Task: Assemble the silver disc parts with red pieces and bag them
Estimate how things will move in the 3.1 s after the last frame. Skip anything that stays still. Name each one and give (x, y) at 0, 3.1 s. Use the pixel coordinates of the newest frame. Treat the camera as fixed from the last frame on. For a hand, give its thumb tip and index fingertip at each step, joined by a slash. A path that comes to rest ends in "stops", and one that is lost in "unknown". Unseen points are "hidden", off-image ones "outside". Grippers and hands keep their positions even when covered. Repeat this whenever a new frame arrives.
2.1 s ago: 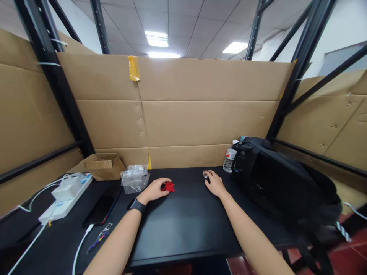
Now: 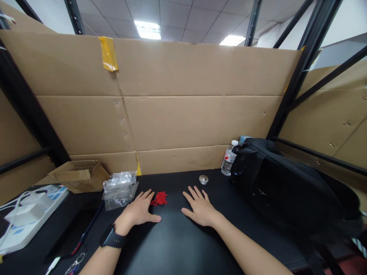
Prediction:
left hand: (158, 220)/(153, 192) (165, 200)/(165, 201)
right hand: (183, 209)/(184, 192) (206, 182)/(201, 178)

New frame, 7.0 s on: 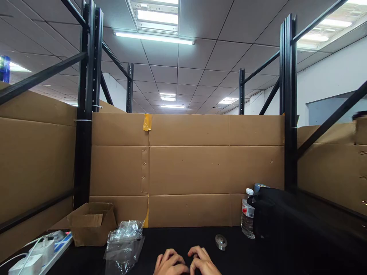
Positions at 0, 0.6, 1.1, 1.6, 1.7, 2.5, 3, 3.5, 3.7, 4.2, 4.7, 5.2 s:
silver metal disc: hidden outside outside outside outside outside outside outside outside outside (194, 272) (184, 270)
silver metal disc: (221, 241) (219, 241) (221, 240) (199, 239) (192, 245) (185, 258) (205, 241) (219, 240) stops
small red plastic piece: hidden hidden outside outside outside outside outside outside outside outside outside (189, 273)
left hand: outside/(187, 272) outside/(175, 272) (170, 267)/(174, 266) (177, 253)/(177, 250) (180, 256)/(180, 255) (181, 263)/(183, 265) (170, 262)/(173, 263) outside outside (172, 269)/outside outside outside
right hand: outside (221, 246)/(216, 238) (223, 244)/(219, 236) (199, 247)/(200, 236) (193, 255)/(194, 242) (185, 272)/(186, 254) (208, 250)/(205, 240) (222, 242)/(220, 239) (213, 257)/(208, 246) outside (190, 269)/(194, 272) outside/(191, 262)

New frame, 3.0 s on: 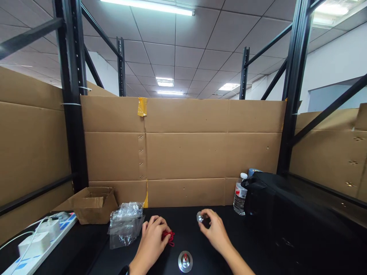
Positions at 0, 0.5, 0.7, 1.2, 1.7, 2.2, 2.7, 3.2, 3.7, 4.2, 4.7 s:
silver metal disc: (185, 261) (189, 262) (190, 263) (187, 262) (190, 243) (181, 241) (212, 215) (214, 219) stops
silver metal disc: (200, 218) (213, 217) stops
small red plastic piece: (185, 259) (187, 258) (188, 259) (187, 254) (186, 249) (185, 243) hidden hidden hidden hidden hidden
left hand: (168, 235)/(171, 235) (185, 270)/(192, 262) (185, 262)/(188, 263) (170, 241)/(173, 245) (186, 250)/(187, 245) (179, 247)/(179, 247) (164, 235)/(165, 236) (165, 226)/(167, 224) (155, 259)/(153, 242) stops
right hand: (203, 225)/(200, 217) (216, 219)/(213, 216) (207, 230)/(203, 221) (188, 274)/(183, 261) (187, 240)/(189, 243) (181, 249)/(187, 235) (212, 219)/(212, 215) (216, 222)/(213, 217) (219, 234)/(223, 221) (218, 257)/(223, 241) (218, 253)/(223, 240)

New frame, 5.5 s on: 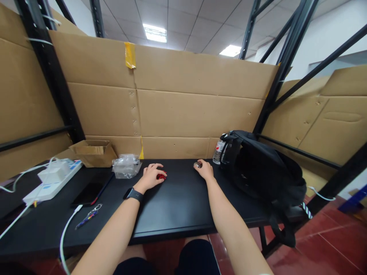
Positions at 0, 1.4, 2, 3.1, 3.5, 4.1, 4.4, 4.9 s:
silver metal disc: (197, 164) (171, 170) (172, 168) (178, 180) stops
silver metal disc: (197, 165) (197, 165) (197, 165) (197, 165) (195, 166) (196, 166) (185, 162) (169, 167)
small red plastic piece: hidden (169, 168) (170, 168) (181, 176) stops
small red plastic piece: hidden hidden hidden (148, 191) (146, 193) (159, 174) (167, 170) (166, 169)
left hand: (162, 180)/(165, 177) (169, 169)/(170, 169) (171, 169)/(172, 169) (155, 180)/(152, 179) (151, 187)/(150, 188) (160, 180)/(159, 182) (167, 172)/(167, 171) (168, 169)/(169, 170)
right hand: (195, 167)/(197, 163) (170, 176)/(172, 167) (173, 170)/(174, 169) (183, 170)/(183, 172) (195, 168)/(197, 163) (197, 167)/(197, 163) (185, 165)/(187, 161) (171, 173)/(171, 167)

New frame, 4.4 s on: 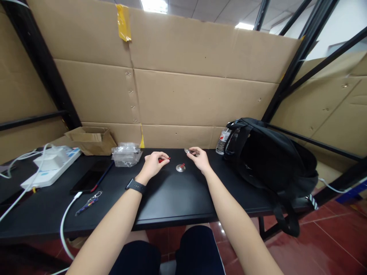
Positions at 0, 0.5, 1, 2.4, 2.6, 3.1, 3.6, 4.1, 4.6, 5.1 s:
silver metal disc: (188, 151) (171, 156) (171, 159) (176, 171) (178, 179) stops
small red plastic piece: (169, 158) (168, 157) hidden (177, 168) (179, 176) stops
small clear plastic bag: hidden hidden hidden hidden hidden hidden hidden hidden (123, 160) (130, 156)
left hand: (169, 160)/(169, 159) (170, 158)/(171, 158) (169, 159)/(170, 160) (164, 164)/(168, 161) (153, 166)/(157, 163) (156, 168)/(156, 169) (169, 163)/(170, 163) (166, 166)/(167, 167) (155, 160)/(155, 157) (131, 159)/(127, 156)
right hand: (188, 154)/(190, 150) (173, 162)/(174, 156) (172, 164)/(174, 159) (178, 167)/(177, 168) (180, 173)/(180, 173) (197, 159)/(197, 154) stops

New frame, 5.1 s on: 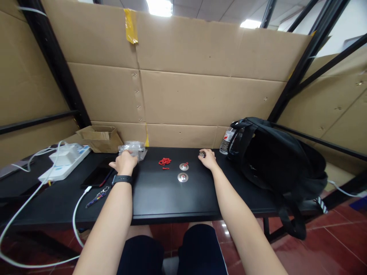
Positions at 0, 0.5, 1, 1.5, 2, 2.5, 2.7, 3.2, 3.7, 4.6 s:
silver metal disc: (184, 167) (184, 167) (190, 169) (192, 170) (186, 156) (184, 158) (185, 157) (198, 155) (200, 163) (195, 164)
silver metal disc: (183, 177) (183, 177) (184, 178) (183, 174) (180, 157) (180, 158) (182, 158) (195, 155) (197, 164) (193, 165)
small red plastic piece: (183, 176) (183, 176) (183, 176) (182, 173) (178, 157) (179, 157) hidden hidden hidden hidden
small clear plastic bag: (135, 154) (177, 147) (184, 157) (184, 157) hidden hidden hidden (187, 162) stops
left hand: (136, 157)/(133, 154) (173, 155)/(176, 155) (186, 178)/(185, 177) (184, 170)/(182, 175) (179, 158)/(179, 158) (179, 157)/(179, 157) (179, 156)/(179, 155) (186, 171)/(188, 169) (189, 177)/(194, 172) (188, 178)/(194, 173)
right hand: (200, 157)/(199, 152) (190, 165)/(187, 160) (193, 168)/(191, 169) (195, 171)/(195, 172) (187, 156)/(189, 157) (184, 157)/(184, 152) (185, 156)/(183, 151) (196, 158)/(193, 152) (198, 172)/(195, 165) (194, 170)/(193, 165)

